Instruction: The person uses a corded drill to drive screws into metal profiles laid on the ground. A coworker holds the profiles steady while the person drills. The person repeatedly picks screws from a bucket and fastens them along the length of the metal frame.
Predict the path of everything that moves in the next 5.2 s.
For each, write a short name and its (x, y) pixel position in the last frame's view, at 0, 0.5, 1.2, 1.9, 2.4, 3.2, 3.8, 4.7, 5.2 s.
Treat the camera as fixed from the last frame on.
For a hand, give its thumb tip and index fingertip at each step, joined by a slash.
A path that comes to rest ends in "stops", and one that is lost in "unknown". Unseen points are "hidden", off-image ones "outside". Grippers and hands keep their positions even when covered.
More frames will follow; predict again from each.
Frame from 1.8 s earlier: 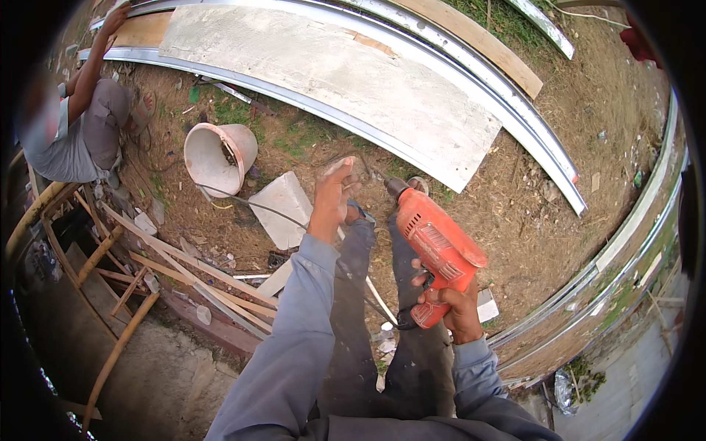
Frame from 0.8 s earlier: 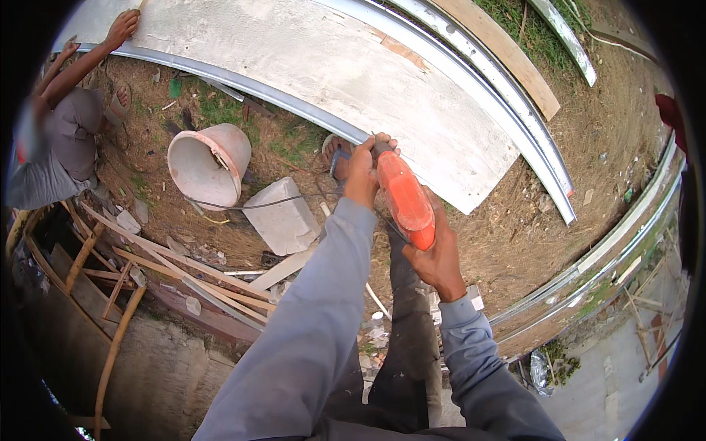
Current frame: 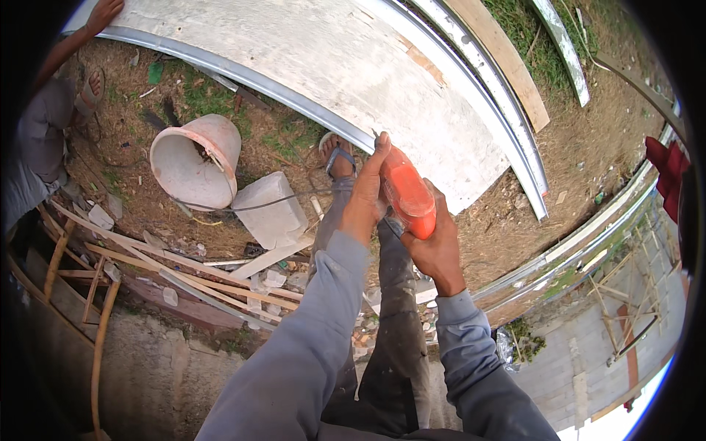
orange corded drill: (407, 193) (399, 189) (412, 177) (421, 198) (419, 199) (428, 190) (427, 187) (423, 190) (421, 189)
small dark screw: (374, 132) (363, 125) (366, 123) (387, 140) (384, 137) (387, 137) (385, 136) (362, 132) (363, 132)
left hand: (385, 142)/(394, 151) (393, 145)/(396, 149) (393, 129)/(403, 139) (374, 129)/(377, 131) (390, 147)/(412, 160) (407, 145)/(419, 153) (406, 142)/(417, 151) (397, 144)/(408, 151) (394, 144)/(406, 151)
right hand: (407, 228)/(426, 180) (389, 218)/(414, 173) (400, 210)/(417, 167) (415, 248)/(427, 206) (411, 246)/(430, 201) (415, 224)/(429, 197) (413, 219)/(425, 196) (416, 233)/(420, 198) (414, 232)/(418, 198)

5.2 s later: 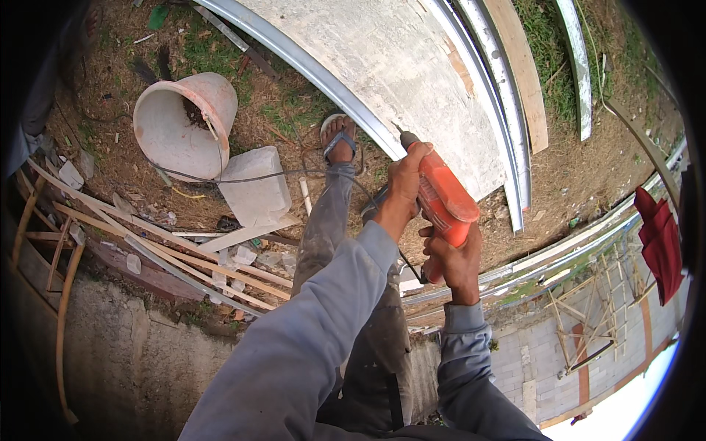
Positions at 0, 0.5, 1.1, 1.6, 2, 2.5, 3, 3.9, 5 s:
orange corded drill: (445, 197) (450, 183) (452, 180) (448, 182) (440, 185) (433, 168) (428, 193) (426, 181) (404, 334)
small dark screw: (396, 126) (391, 126) (388, 125) (385, 127) (384, 128) (369, 130) hidden hidden hidden
left hand: (424, 145)/(431, 154) (427, 131)/(429, 138) (425, 132)/(429, 139) (420, 133)/(424, 139) (417, 133)/(423, 139) (396, 126)/(418, 133) (415, 142)/(421, 155) (412, 135)/(415, 143) (378, 309)/(387, 295)
right hand: (434, 241)/(440, 206) (452, 225)/(454, 186) (449, 221)/(452, 184) (442, 222)/(448, 189) (434, 224)/(441, 190) (442, 203)/(435, 147) (405, 234)/(413, 205) (406, 220)/(414, 192) (402, 371)/(402, 344)

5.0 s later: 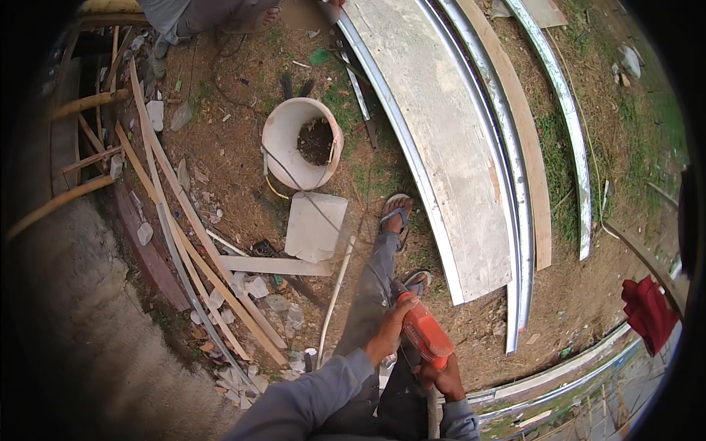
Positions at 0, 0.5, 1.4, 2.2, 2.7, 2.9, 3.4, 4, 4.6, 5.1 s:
orange corded drill: (426, 332) (437, 429) (317, 324) (355, 221) (360, 209) (361, 209) (359, 207) (358, 205) (349, 217) (351, 220)
left hand: (412, 300)/(417, 299) (404, 424)/(416, 403) (235, 238)/(243, 237) (318, 140)/(319, 135) (324, 131)/(322, 131) (306, 130)/(306, 132) (322, 129)/(320, 130) (325, 123)/(323, 120) (279, 134)/(291, 130) (280, 132)/(293, 132)
right hand: (416, 369)/(419, 347) outside/(435, 431) (302, 356)/(318, 325) (339, 243)/(348, 231) (346, 228)/(352, 222) (347, 229)/(353, 221) (345, 227)/(352, 221) (343, 227)/(349, 220) (337, 239)/(342, 227) (339, 242)/(344, 230)

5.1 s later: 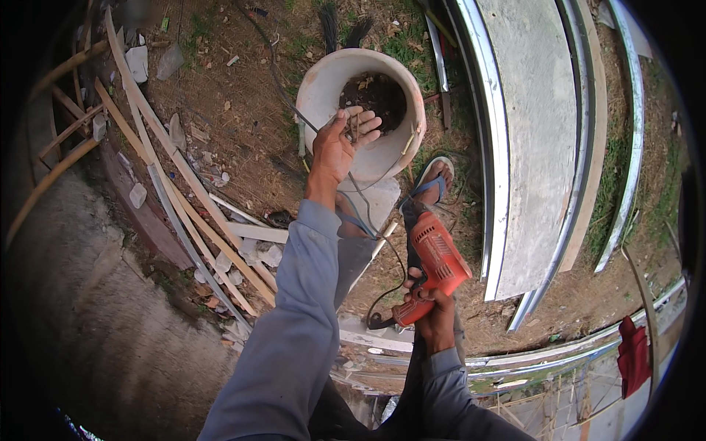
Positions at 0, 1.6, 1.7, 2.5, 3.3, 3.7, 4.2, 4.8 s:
orange corded drill: (437, 259) (364, 252) (363, 252) (268, 272) (253, 308) (323, 322) (299, 361) (343, 326)
handful of dark screws: (354, 128) (293, 332) (290, 337) (162, 343) (237, 381) hidden hidden hidden
left hand: (340, 110)/(358, 107) (314, 315)/(318, 340) (304, 328)/(310, 355) (151, 339)/(165, 360) (228, 370)/(254, 381) (270, 376)/(301, 363) (293, 370)/(301, 376) (312, 291)/(319, 289)
right hand: (425, 293)/(423, 265) (342, 303)/(364, 260) (339, 309)/(359, 267) (276, 332)/(292, 295) (260, 347)/(272, 314) (314, 357)/(333, 330) (308, 375)/(313, 366) (349, 345)/(353, 332)

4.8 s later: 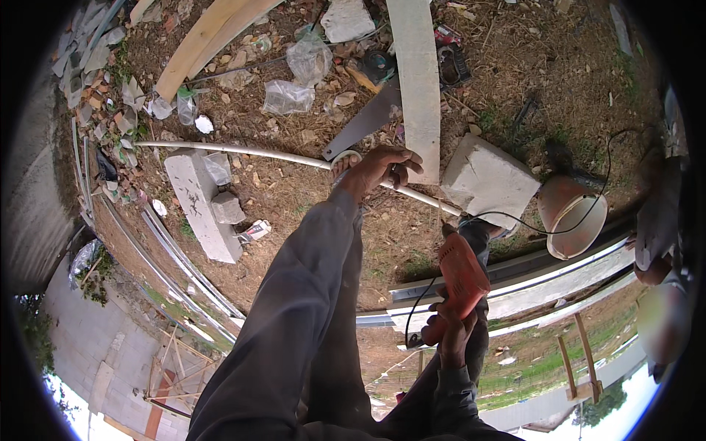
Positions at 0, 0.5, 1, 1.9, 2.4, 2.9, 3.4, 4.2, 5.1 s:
orange corded drill: (461, 277) (472, 263) (476, 257) (507, 265) (531, 262) (567, 310) hidden hidden hidden
narrow grey board strip: (417, 88) (417, 88) (432, 81) (616, 279) (578, 313) (620, 302) stops
left hand: (405, 151)/(415, 164) (401, 134)/(404, 139) (414, 133)/(410, 147) (584, 330)/(575, 326) (553, 326)/(547, 326) (631, 334)/(624, 344) unknown
right hand: (443, 308)/(449, 290) (456, 292)/(462, 275) (462, 284)/(464, 269) (498, 286)/(499, 274) (518, 297)/(517, 284) (568, 320)/(570, 304) unknown

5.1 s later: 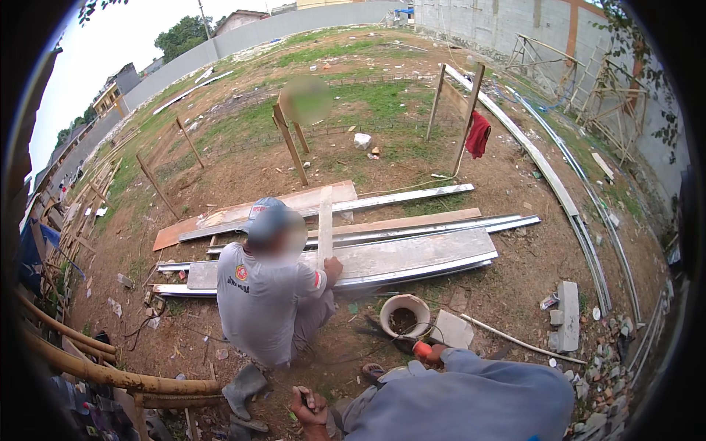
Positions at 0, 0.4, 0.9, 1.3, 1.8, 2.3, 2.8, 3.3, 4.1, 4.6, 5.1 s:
orange corded drill: (424, 351) (431, 396) (429, 411) (428, 422) (443, 399) (463, 378) (463, 357) (437, 348) (387, 311) (347, 237) (357, 196)
handful of dark screws: (306, 400) hidden hidden hidden hidden (364, 398) hidden hidden hidden (323, 260) (337, 228)
left hand: (289, 389)/(304, 394) (349, 357)/(350, 374) outside outside (338, 398)/(346, 415) (356, 388)/(364, 390) (389, 387)/(391, 386) (335, 349)/(336, 345) (283, 288)/(295, 290) (318, 245)/(323, 249) (328, 222)/(332, 221)
right hand: (424, 363)/(429, 361) (423, 405)/(431, 402) (415, 430)/(423, 427) (416, 426)/(425, 423) (436, 407)/(443, 404) (461, 389)/(466, 384) (463, 366)/(464, 364) (437, 360)/(438, 356) (391, 329)/(390, 321) (361, 253)/(354, 242) (371, 197)/(365, 198)

